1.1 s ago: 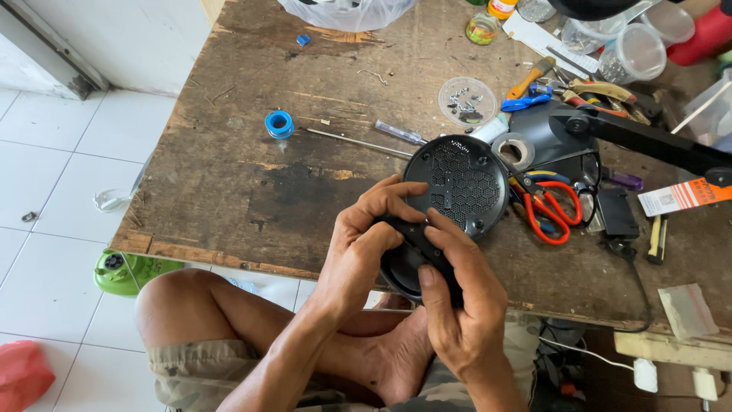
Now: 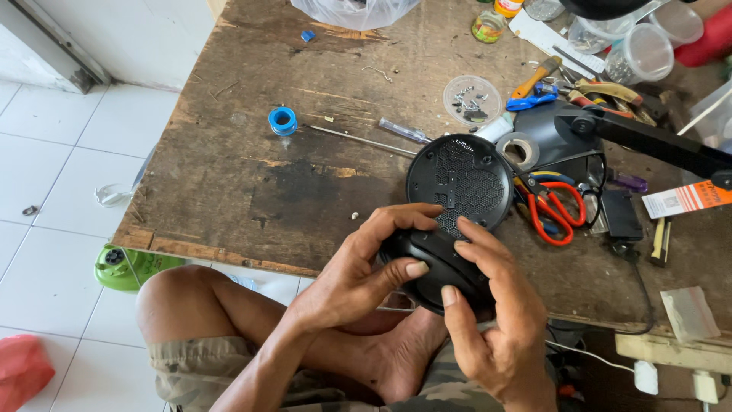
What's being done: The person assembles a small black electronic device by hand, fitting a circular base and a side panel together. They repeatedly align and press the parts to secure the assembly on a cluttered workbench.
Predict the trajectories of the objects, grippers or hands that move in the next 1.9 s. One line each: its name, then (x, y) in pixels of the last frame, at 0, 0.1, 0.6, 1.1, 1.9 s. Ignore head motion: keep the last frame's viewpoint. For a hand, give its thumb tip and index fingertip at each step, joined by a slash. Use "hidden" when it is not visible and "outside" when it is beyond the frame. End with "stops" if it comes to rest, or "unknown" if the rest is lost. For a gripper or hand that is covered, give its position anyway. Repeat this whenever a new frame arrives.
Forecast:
round black speaker housing: (440, 272) (437, 273) (463, 273) (472, 291) (479, 292)
left hand: (421, 266)/(433, 230) (429, 272)/(443, 231) (446, 264)/(443, 215) (467, 305)/(469, 241) (465, 285)/(473, 237)
right hand: (453, 292)/(459, 248) (452, 287)/(448, 235) (477, 294)/(493, 255) (495, 304)/(500, 289) (494, 301)/(499, 288)

